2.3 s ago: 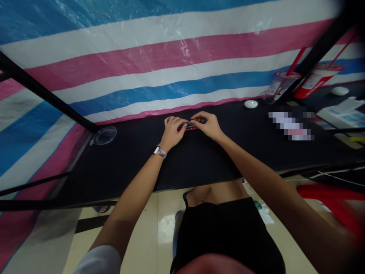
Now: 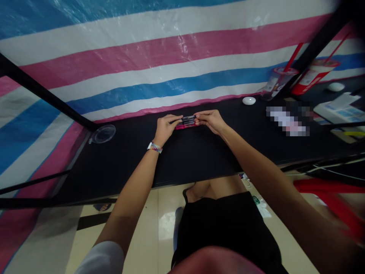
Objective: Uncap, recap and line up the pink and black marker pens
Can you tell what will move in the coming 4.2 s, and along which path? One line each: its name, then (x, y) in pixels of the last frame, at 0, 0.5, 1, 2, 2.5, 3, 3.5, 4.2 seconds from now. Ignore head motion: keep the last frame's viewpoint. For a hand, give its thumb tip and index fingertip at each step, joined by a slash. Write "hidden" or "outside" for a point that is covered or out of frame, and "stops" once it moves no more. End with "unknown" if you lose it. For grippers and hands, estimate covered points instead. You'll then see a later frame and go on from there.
left hand: (182, 120)/(184, 117) (187, 124)/(191, 124) (185, 121)/(181, 131) (179, 119)/(179, 118) (178, 115)/(181, 117) (181, 117)/(183, 115) (181, 115)/(181, 118) (179, 114)/(176, 114)
right hand: (194, 116)/(194, 115) (190, 128)/(191, 132) (184, 135)/(188, 140) (194, 118)/(194, 117) (201, 112)/(200, 114) (198, 115)/(199, 114) (200, 115)/(202, 112) (201, 113)/(204, 111)

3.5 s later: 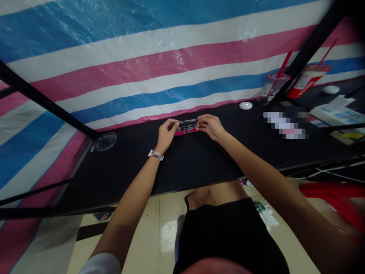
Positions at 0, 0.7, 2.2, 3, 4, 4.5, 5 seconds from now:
left hand: (179, 122)/(179, 124) (177, 121)/(175, 121) (169, 119)/(167, 118) (169, 119)/(167, 118) (179, 122)/(175, 120) (174, 119)/(176, 121) (178, 123)/(172, 115)
right hand: (198, 121)/(200, 118) (199, 120)/(202, 117) (206, 114)/(208, 114) (206, 114)/(208, 114) (199, 120)/(202, 118) stops

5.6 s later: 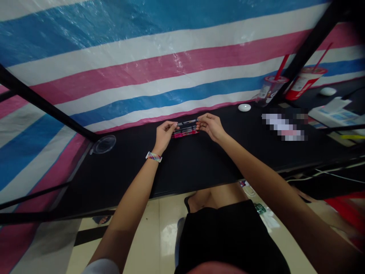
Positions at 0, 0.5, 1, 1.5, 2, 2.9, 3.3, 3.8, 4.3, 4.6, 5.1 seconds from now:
right hand: (198, 119)/(200, 120) (201, 117)/(194, 116) (200, 119)/(190, 115) (201, 116)/(192, 114) (202, 118)/(195, 115) (202, 117)/(196, 115) (203, 117)/(197, 115) stops

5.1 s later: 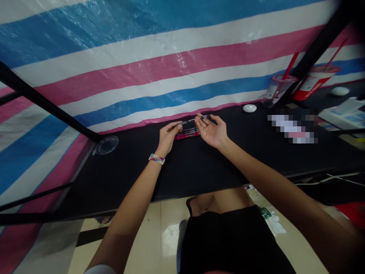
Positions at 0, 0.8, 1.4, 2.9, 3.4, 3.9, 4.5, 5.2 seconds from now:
black marker pen: (190, 121) (190, 119) (187, 121) (186, 128) stops
left hand: (182, 126)/(182, 122) (179, 123)/(179, 124) (176, 124)/(174, 123) (173, 130)/(176, 129) (173, 126)/(174, 124) (176, 123)/(179, 122) (175, 125)/(180, 125) (174, 127)/(179, 128)
right hand: (209, 116)/(201, 113) (204, 117)/(202, 115) (196, 119)/(198, 117) (197, 127)/(192, 126) (199, 122)/(194, 118) (197, 122)/(192, 119) (197, 126)/(192, 123) (188, 141)/(187, 144)

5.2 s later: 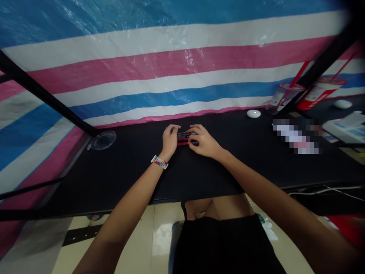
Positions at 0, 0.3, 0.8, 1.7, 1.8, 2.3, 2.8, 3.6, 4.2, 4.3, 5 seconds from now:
pink marker pen: (187, 144) (188, 143) (190, 135) (190, 128) (190, 128) (190, 125) stops
left hand: (176, 127)/(180, 128) (177, 127)/(181, 128) (188, 130)/(189, 134) (182, 125)/(184, 134) (183, 126)/(182, 124) (182, 126)/(180, 127) (182, 127)/(179, 128) (175, 124)/(174, 122) (177, 124)/(178, 127) (177, 123)/(177, 132) (183, 125)/(179, 115)
right hand: (189, 142)/(188, 145) (189, 146)/(188, 145) (193, 137)/(190, 138) (198, 128)/(197, 125) (197, 130)/(196, 126) (200, 126)/(200, 124) (201, 125)/(200, 123) (208, 122)/(206, 119) (202, 125)/(201, 123) stops

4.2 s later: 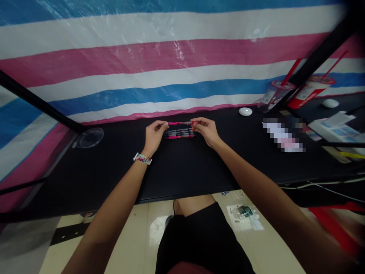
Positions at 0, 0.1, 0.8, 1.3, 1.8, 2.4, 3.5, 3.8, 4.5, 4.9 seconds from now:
left hand: (167, 122)/(168, 125) (167, 121)/(167, 131) (173, 123)/(168, 113) (178, 128)/(170, 112) (174, 125)/(176, 122) (171, 121)/(169, 120) (176, 124)/(173, 120) (176, 125)/(174, 120) (173, 123)/(172, 118) (173, 123)/(171, 118)
right hand: (192, 124)/(191, 121) (191, 124)/(190, 121) (192, 122)/(192, 120) (191, 124)/(191, 121) (191, 124)/(191, 122) (198, 114)/(188, 115) (201, 113)/(192, 116) stops

